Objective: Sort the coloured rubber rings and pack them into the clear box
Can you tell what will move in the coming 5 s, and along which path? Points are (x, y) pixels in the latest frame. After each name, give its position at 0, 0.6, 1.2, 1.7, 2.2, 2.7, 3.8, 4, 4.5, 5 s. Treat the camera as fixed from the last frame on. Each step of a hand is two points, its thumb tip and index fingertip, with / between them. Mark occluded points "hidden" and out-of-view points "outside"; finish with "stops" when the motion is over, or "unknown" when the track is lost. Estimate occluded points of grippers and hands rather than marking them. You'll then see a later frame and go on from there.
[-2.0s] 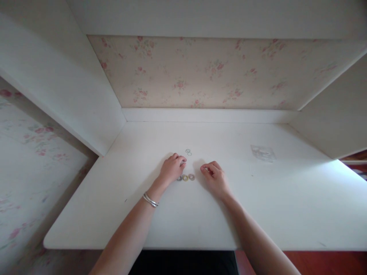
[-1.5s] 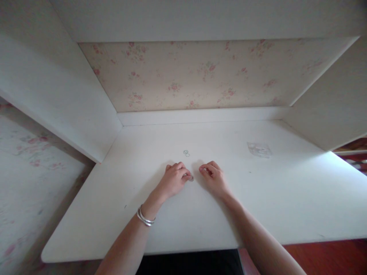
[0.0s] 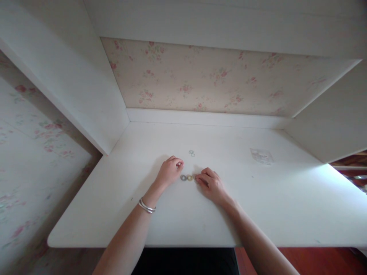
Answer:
green rubber ring: (193, 154) (193, 154) (193, 154) (193, 154) (193, 154) (196, 158) (202, 178) stops
left hand: (182, 164)/(184, 165) (183, 165)/(184, 166) (183, 165)/(185, 165) (183, 164)/(184, 165) (180, 163)/(182, 165) (179, 163)/(181, 164) (179, 163)/(180, 164) (182, 161)/(182, 162) (193, 152)/(193, 152) (191, 153)/(192, 156)
right hand: (199, 179)/(196, 179) (200, 174)/(197, 176) (198, 177)/(195, 177) (198, 177)/(194, 176) (199, 164)/(196, 160) (197, 160)/(196, 164) (206, 180)/(203, 182) (212, 177)/(207, 177) (219, 172)/(213, 172) (218, 172)/(212, 172)

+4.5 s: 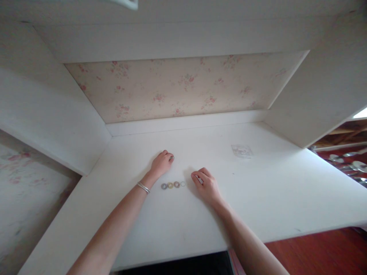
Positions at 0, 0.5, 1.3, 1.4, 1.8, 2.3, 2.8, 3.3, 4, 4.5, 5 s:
green rubber ring: (173, 157) (172, 160) (184, 183) (184, 183) (182, 184) hidden hidden hidden hidden hidden hidden
green rubber ring: (169, 158) (169, 158) (169, 158) (169, 158) (169, 158) (168, 158) (176, 163) (182, 176) (183, 183) stops
left hand: (173, 158)/(174, 158) (171, 160)/(173, 162) (182, 185)/(184, 187) (183, 185)/(185, 188) (161, 173)/(163, 172) (155, 175)/(158, 174) stops
right hand: (194, 175)/(191, 176) (194, 176)/(190, 176) (193, 176)/(191, 177) (193, 176)/(191, 177) (193, 176)/(190, 177) (171, 161)/(170, 156) (177, 163)/(178, 164) (183, 176)/(183, 178) (183, 181)/(184, 183) (231, 152)/(241, 146) (234, 153)/(249, 151)

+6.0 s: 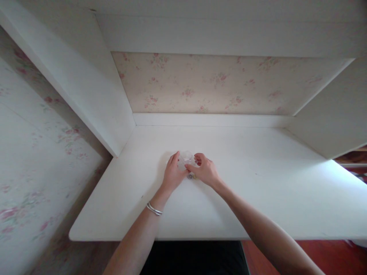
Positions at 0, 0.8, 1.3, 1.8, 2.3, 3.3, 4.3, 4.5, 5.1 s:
clear plastic compartment box: (188, 162) (185, 162) (187, 162) (191, 162) (195, 162) stops
clear plastic lid: (189, 158) (212, 160) (222, 161) (226, 163) stops
blue rubber ring: hidden hidden hidden hidden (190, 176) (191, 176) (191, 161) (194, 157) (194, 158)
right hand: (188, 165)/(194, 156) (214, 154)/(208, 156) (230, 161)/(226, 168) (234, 165)/(230, 166) (231, 164)/(231, 160) (225, 163)/(222, 163) (223, 165)/(220, 164) (223, 165)/(220, 164) (199, 177)/(196, 176)

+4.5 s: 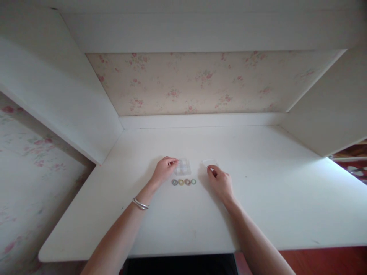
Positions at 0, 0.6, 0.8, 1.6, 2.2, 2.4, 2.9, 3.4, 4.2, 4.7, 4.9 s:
blue rubber ring: hidden (174, 182) (172, 183) (180, 164) (178, 164) (178, 164) hidden hidden hidden hidden hidden
blue rubber ring: hidden hidden hidden (175, 183) (175, 183) (170, 176) (179, 163) (179, 164) (179, 164) hidden hidden
blue rubber ring: hidden hidden hidden hidden hidden hidden hidden (174, 184) (173, 184) (180, 168) (179, 162)
left hand: (178, 162)/(179, 162) (164, 172)/(166, 171) (165, 173)/(168, 172) (172, 188)/(175, 186) (172, 183)/(174, 184) (170, 176)/(171, 178) (178, 160)/(179, 161) (167, 170)/(169, 170) (168, 178)/(171, 179) (174, 188)/(178, 187) (174, 187)/(177, 187)
right hand: (209, 170)/(207, 168) (182, 185)/(179, 183) (176, 186)/(175, 186) (182, 164)/(180, 164) (190, 167)/(187, 168) (186, 177)/(183, 177) (178, 188)/(178, 189) (177, 186)/(177, 189) (177, 187)/(175, 189) (183, 169)/(181, 169) (182, 162)/(180, 163)

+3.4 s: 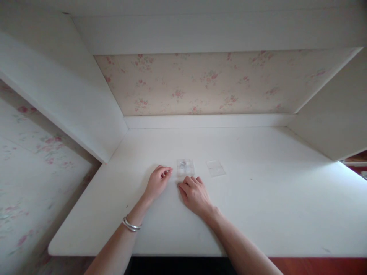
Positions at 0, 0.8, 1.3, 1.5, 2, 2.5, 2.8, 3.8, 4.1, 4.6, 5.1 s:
blue rubber ring: (178, 184) (177, 185) (184, 169) (183, 163) (180, 165) hidden hidden hidden hidden hidden hidden
blue rubber ring: hidden hidden (179, 185) (179, 185) (175, 179) (181, 164) (182, 163) hidden hidden hidden hidden
blue rubber ring: hidden hidden hidden hidden (176, 185) (177, 185) (176, 186) (182, 163) (181, 164) hidden hidden
left hand: (171, 170)/(173, 170) (172, 179)/(175, 179) (178, 189)/(181, 188) (178, 188)/(181, 188) (175, 180)/(177, 182) (180, 164)/(180, 165) (181, 162)/(181, 163) (181, 185)/(184, 186) (182, 186)/(185, 186) (185, 187)/(187, 185) (184, 182)/(185, 183)
right hand: (181, 187)/(181, 189) (181, 188)/(179, 190) (187, 170)/(185, 170) (186, 163)/(183, 163) (185, 174)/(183, 175) (179, 188)/(177, 189) (179, 188)/(179, 191) (184, 162)/(183, 163) (193, 166)/(191, 166) (198, 172)/(196, 170) (194, 175)/(192, 175)

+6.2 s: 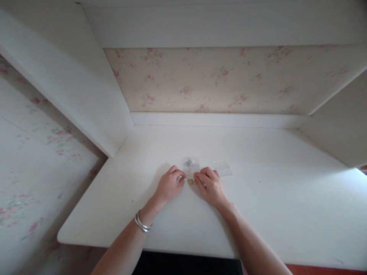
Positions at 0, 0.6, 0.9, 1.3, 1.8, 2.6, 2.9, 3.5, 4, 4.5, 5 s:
pink rubber ring: (197, 182) (197, 182) (197, 182) (197, 182) (197, 182) (197, 182) (197, 182) (197, 182) (196, 181) (196, 181) (200, 170)
yellow rubber ring: (194, 176) (193, 169) (189, 170) hidden hidden hidden hidden hidden hidden hidden hidden
yellow rubber ring: (190, 182) (191, 182) (190, 181) (187, 172) (189, 169) hidden hidden hidden hidden hidden hidden
yellow rubber ring: hidden hidden hidden (189, 182) (189, 182) (191, 170) (188, 170) hidden hidden hidden hidden
yellow rubber ring: hidden hidden hidden hidden hidden (192, 183) (192, 184) (190, 173) stops
left hand: (183, 178)/(187, 178) (189, 184)/(191, 187) (189, 182)/(192, 184) (187, 173)/(187, 174) (187, 169)/(189, 169) (191, 187)/(193, 186) (190, 186)/(191, 189) (189, 175)/(190, 176) (189, 174)/(191, 172) (188, 175)/(189, 175) (187, 178)/(188, 177)
right hand: (196, 177)/(193, 177) (196, 170)/(193, 169) (199, 172)/(196, 171) (194, 182)/(191, 182) (193, 185)/(191, 187) (195, 170)/(192, 170) (198, 169)/(196, 169) (200, 181)/(198, 183) (200, 184)/(197, 184) (200, 183)/(197, 183) (203, 173)/(200, 171)

